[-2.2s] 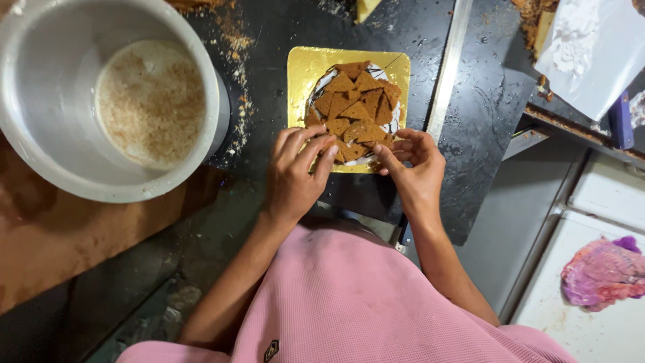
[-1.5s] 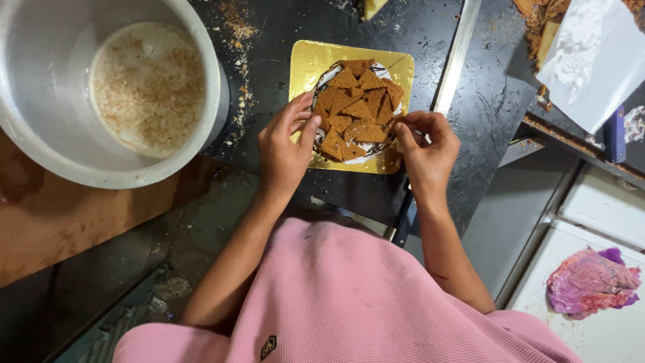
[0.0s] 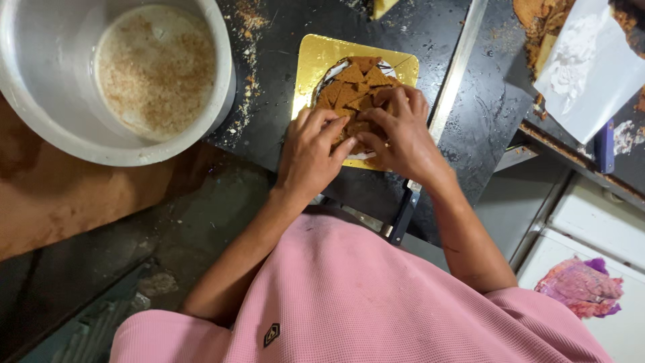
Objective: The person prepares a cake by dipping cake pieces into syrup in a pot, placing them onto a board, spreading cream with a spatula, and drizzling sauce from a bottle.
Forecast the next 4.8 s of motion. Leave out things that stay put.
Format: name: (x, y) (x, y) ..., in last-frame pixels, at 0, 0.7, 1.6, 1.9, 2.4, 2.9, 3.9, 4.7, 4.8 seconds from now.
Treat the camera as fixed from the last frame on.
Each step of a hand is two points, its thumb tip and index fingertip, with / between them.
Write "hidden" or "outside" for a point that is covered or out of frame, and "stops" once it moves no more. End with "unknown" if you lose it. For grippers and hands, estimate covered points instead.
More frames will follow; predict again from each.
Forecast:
large aluminium pot: (115, 63) (115, 63) (115, 63) (115, 63) (115, 63) (115, 63) (178, 62) (283, 40) (285, 41)
left hand: (350, 141)/(343, 123) (351, 140)/(342, 131) (409, 121)/(397, 69) (397, 121)/(381, 72) (395, 105)/(383, 59) (377, 128)/(368, 83) (98, 121)/(86, 96) (201, 68)/(198, 54) (206, 69)/(203, 46)
right hand: (360, 139)/(361, 119) (372, 143)/(372, 126) (529, 192)/(541, 188) (532, 242)/(538, 237) (515, 200)/(521, 192) (381, 136)/(402, 104) (213, 48)/(232, 44) (302, 38)/(317, 56) (307, 44)/(311, 68)

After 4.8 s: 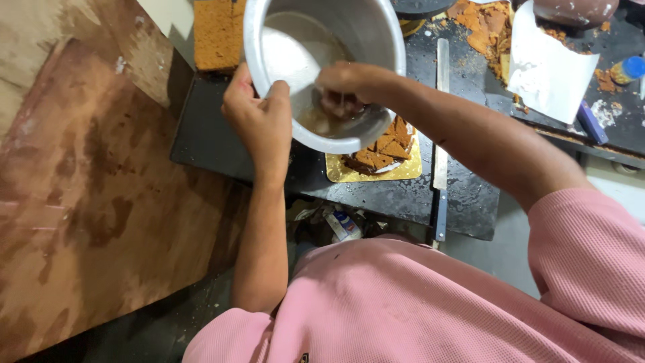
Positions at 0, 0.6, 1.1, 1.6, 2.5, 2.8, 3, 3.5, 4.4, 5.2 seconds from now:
large aluminium pot: (324, 65) (241, 77) (239, 84) (281, 64) (253, 81) (225, 96) (227, 81) (227, 81) (227, 81) (211, 89)
left hand: (276, 84)/(273, 68) (226, 129)/(213, 115) (224, 138)/(205, 121) (247, 103)/(241, 88) (231, 120)/(220, 102) (200, 141)/(188, 130) (257, 158)/(279, 161) (400, 140)/(372, 105) (346, 92)/(347, 75) (183, 135)/(165, 119)
right hand: (322, 84)/(328, 101) (380, 83)/(393, 96) (413, 47)/(420, 58) (395, 62)/(404, 82) (391, 108)/(399, 108) (394, 107)/(406, 117) (394, 119)/(398, 124) (403, 112)/(422, 123) (366, 79)/(368, 86) (261, 118)/(269, 128)

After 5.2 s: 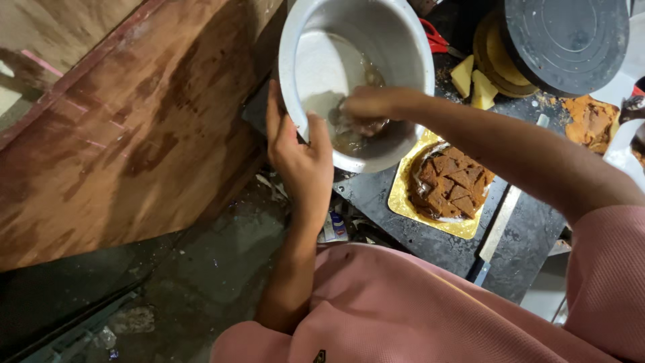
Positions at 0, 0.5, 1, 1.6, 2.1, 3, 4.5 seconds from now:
left hand: (309, 114)/(298, 89) (352, 165)/(361, 181) (499, 107)/(501, 112) (500, 188)/(491, 136) (476, 204)/(469, 157) (488, 198)/(489, 162) (488, 194)/(487, 157)
right hand: (349, 115)/(351, 128) (498, 97)/(518, 109) (506, 128)/(514, 138) (525, 152)/(537, 164) (512, 176)/(516, 196) (515, 178)/(531, 199) (521, 175)/(502, 154)

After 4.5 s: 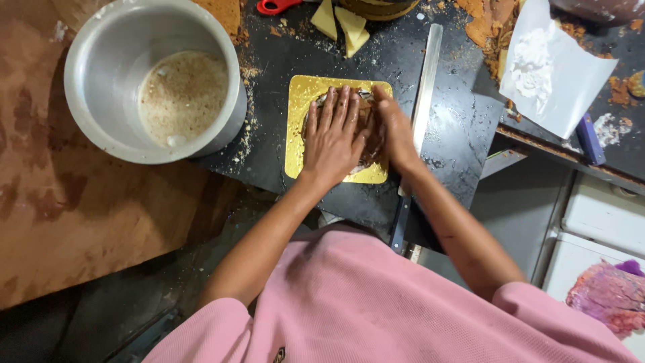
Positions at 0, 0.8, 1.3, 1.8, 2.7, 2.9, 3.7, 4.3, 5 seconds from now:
left hand: (366, 131)/(354, 95) (357, 106)/(358, 87) (338, 105)/(343, 87) (349, 98)/(353, 87) (291, 138)/(293, 109) (242, 153)/(239, 146) (130, 161)/(173, 170) (325, 152)/(302, 113) (352, 155)/(344, 116)
right hand: (385, 101)/(376, 85) (375, 102)/(371, 81) (381, 114)/(385, 101) (359, 116)/(374, 88) (327, 170)/(322, 140) (245, 90)/(245, 78) (157, 53)/(182, 63) (309, 127)/(321, 143) (336, 95)/(349, 114)

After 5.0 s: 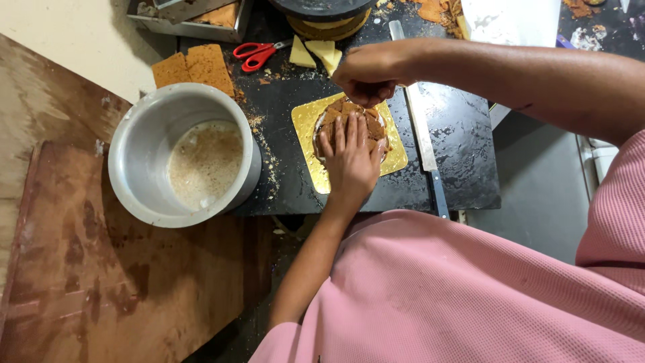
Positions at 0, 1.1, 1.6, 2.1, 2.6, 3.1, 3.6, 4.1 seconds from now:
left hand: (380, 143)/(358, 116) (377, 136)/(360, 115) (351, 120)/(341, 102) (343, 105)/(341, 97) (353, 157)/(324, 133) (355, 163)/(345, 146) (363, 162)/(339, 141) (364, 153)/(332, 135)
right hand: (348, 93)/(366, 101) (359, 116)/(385, 127) (356, 97)/(379, 108) (326, 88)/(346, 97) (324, 134)/(343, 143) (342, 132)/(363, 141) (262, 102)/(287, 106) (385, 92)/(383, 79)

